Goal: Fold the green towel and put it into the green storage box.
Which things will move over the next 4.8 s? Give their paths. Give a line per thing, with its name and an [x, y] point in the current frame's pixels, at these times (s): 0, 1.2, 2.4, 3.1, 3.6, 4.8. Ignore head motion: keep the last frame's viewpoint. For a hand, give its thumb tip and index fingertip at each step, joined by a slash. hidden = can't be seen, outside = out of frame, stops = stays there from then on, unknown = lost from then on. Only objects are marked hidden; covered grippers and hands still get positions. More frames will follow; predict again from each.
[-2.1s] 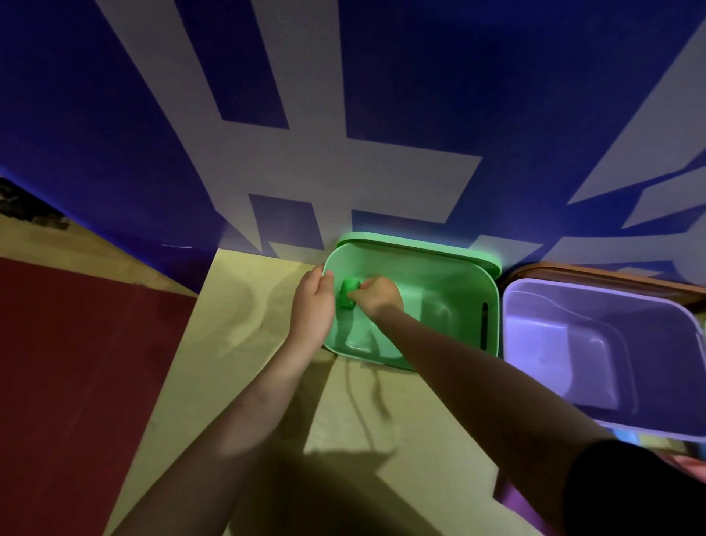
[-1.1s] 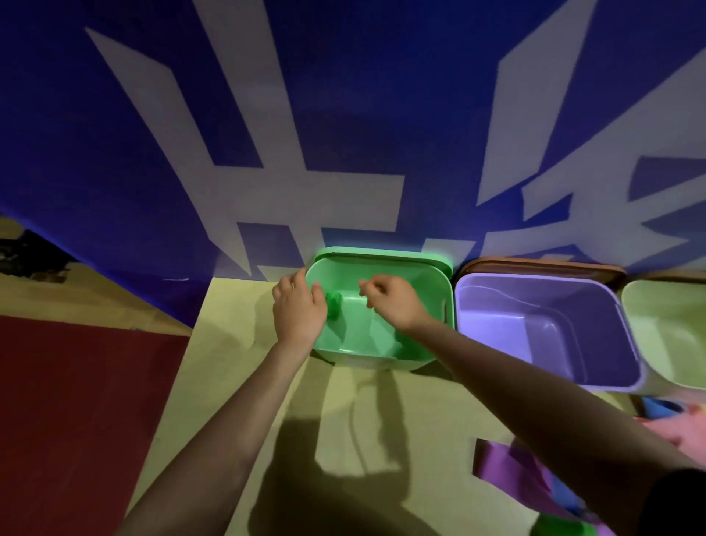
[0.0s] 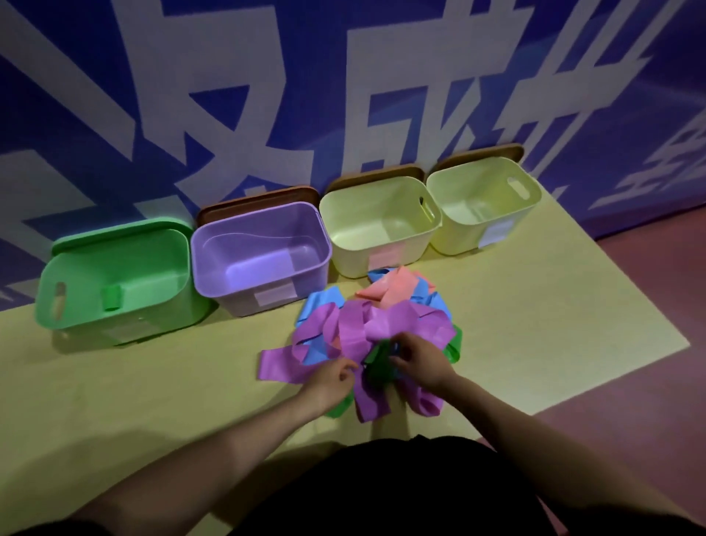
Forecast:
green elastic band: [379, 364] [373, 256] [152, 362] [142, 337] [149, 347] [148, 279]
left hand: [347, 373]/[355, 368] [328, 219]/[340, 218] [152, 269]/[163, 273] [166, 245]/[190, 242] [187, 259]/[192, 264] [80, 186]/[105, 182]
right hand: [390, 359]/[390, 348] [398, 277]/[407, 285] [232, 279]/[231, 293] [192, 263]/[211, 287] [207, 254]/[200, 270] [233, 312]/[257, 331]

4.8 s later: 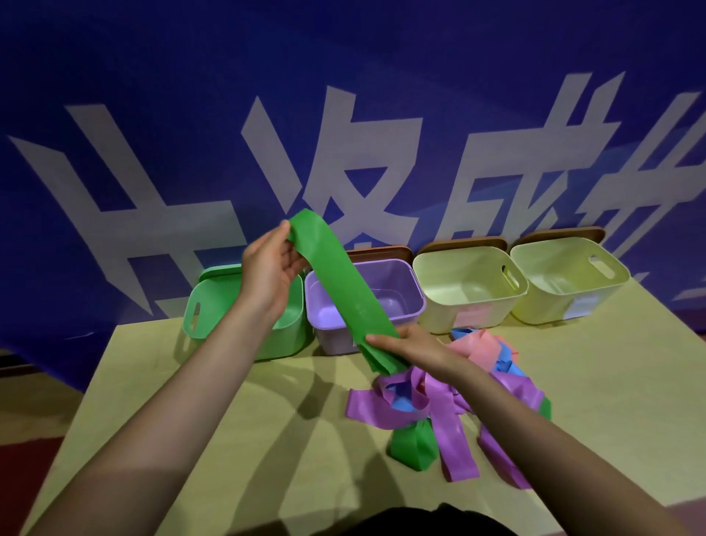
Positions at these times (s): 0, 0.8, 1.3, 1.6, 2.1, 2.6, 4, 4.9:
green elastic band: [346, 290] [326, 299] [333, 302] [335, 295] [332, 320] [321, 303] [364, 313] [368, 329]
left hand: [289, 225]/[303, 224] [235, 260]/[243, 261] [243, 271]/[249, 270] [316, 260]/[328, 261] [294, 244]/[310, 246] [271, 225]/[283, 224] [354, 282]/[374, 283] [355, 271]/[390, 281]
right hand: [362, 337]/[377, 357] [405, 321]/[401, 324] [412, 332]/[414, 301] [385, 328]/[381, 303] [334, 337]/[327, 327] [353, 370]/[349, 376] [375, 273]/[373, 273] [391, 275]/[374, 273]

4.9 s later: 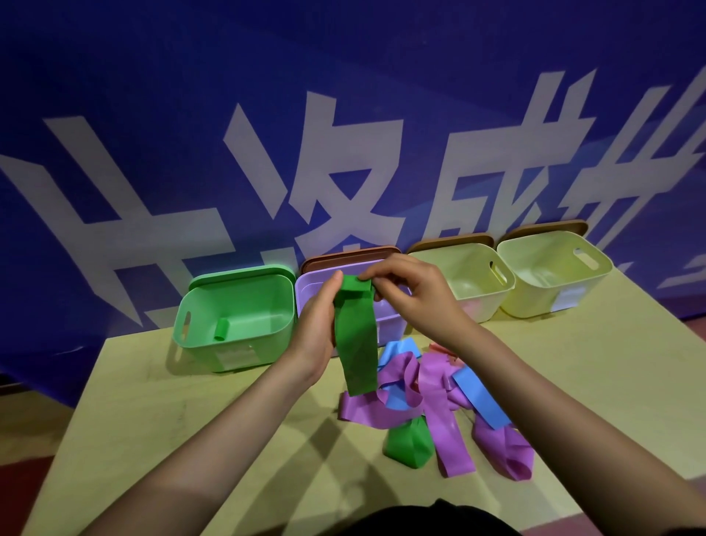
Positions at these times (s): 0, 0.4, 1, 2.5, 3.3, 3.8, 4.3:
green elastic band: [356, 329] [356, 332] [357, 344] [362, 331] [365, 340] [358, 331] [353, 337]
left hand: [341, 272]/[376, 281] [347, 274]/[365, 279] [345, 271]/[343, 301] [347, 284]/[364, 289] [360, 288]/[365, 299] [354, 285]/[366, 295] [343, 281]/[358, 292]
right hand: [377, 275]/[360, 274] [374, 269]/[359, 259] [357, 280]/[359, 287] [387, 290]/[356, 280] [370, 286]/[371, 299] [366, 286]/[369, 293] [361, 292]/[360, 298]

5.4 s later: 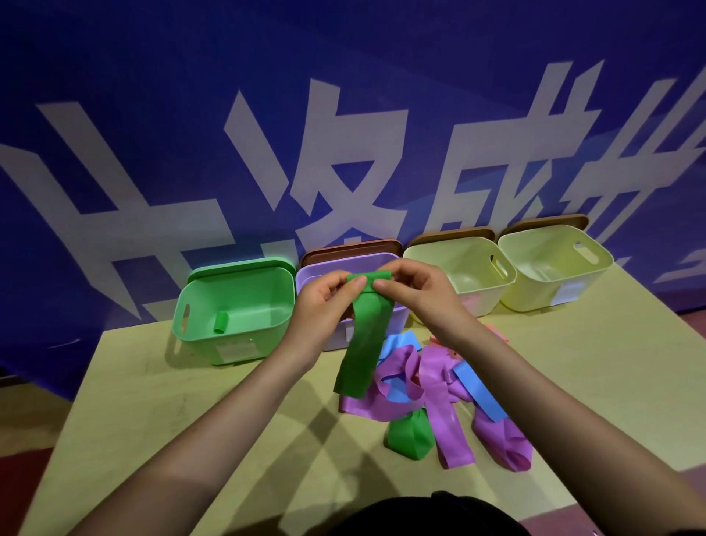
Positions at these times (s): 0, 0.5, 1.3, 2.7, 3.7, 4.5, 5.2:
left hand: [363, 277]/[371, 287] [349, 286]/[371, 283] [363, 285]/[356, 303] [363, 288]/[369, 292] [361, 280]/[379, 287] stops
right hand: [374, 285]/[370, 279] [377, 282]/[365, 275] [373, 294]/[379, 298] [374, 290]/[381, 296] [381, 288]/[369, 274] [376, 291]/[371, 289] [372, 291]/[378, 293]

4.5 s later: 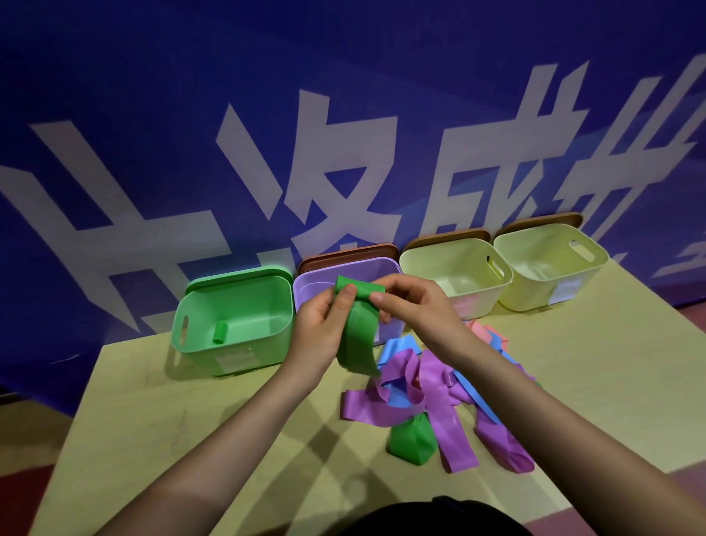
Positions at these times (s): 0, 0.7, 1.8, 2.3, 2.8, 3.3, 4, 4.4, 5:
green elastic band: [360, 323] [357, 328] [368, 329] [370, 334] [363, 335] [366, 331] [356, 345] [353, 340] [366, 330]
left hand: [351, 284]/[367, 296] [352, 286]/[368, 294] [360, 299]/[376, 305] [360, 291]/[380, 304] [357, 306]/[376, 309] [362, 306]/[373, 307] [350, 304]/[368, 324] [348, 306]/[364, 313] [351, 313]/[367, 311]
right hand: [370, 297]/[365, 295] [367, 297]/[373, 299] [383, 303]/[380, 304] [382, 303]/[385, 304] [380, 311]/[369, 302] [376, 313]/[370, 301] [371, 315]/[367, 309] [370, 318]/[357, 300] [374, 307]/[368, 306]

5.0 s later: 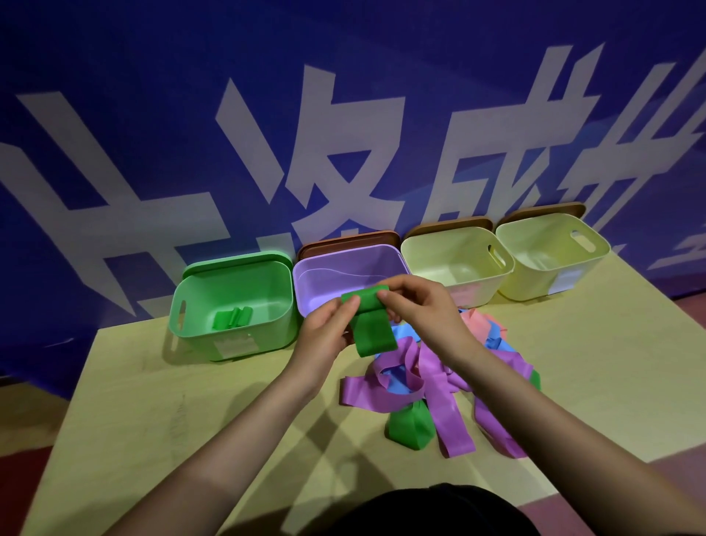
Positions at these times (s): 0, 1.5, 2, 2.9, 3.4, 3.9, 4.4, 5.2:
green elastic band: [233, 318] [233, 318] [233, 318] [233, 318] [248, 318] [247, 302] [249, 279] [296, 298]
green elastic band: [371, 317] [377, 309] [368, 302] [282, 281] [267, 278] [267, 274] [271, 274] [327, 286]
left hand: [355, 300]/[372, 298] [368, 296]/[384, 310] [356, 298]/[368, 305] [268, 289]/[275, 281] [249, 305]/[245, 310] [232, 297]/[237, 291] [244, 270]/[259, 258] [287, 292]/[306, 279]
right hand: [379, 294]/[373, 293] [383, 302]/[383, 298] [371, 304]/[369, 307] [284, 280]/[278, 284] [263, 278]/[273, 280] [266, 274]/[270, 276] [269, 272]/[262, 269] [323, 284]/[314, 282]

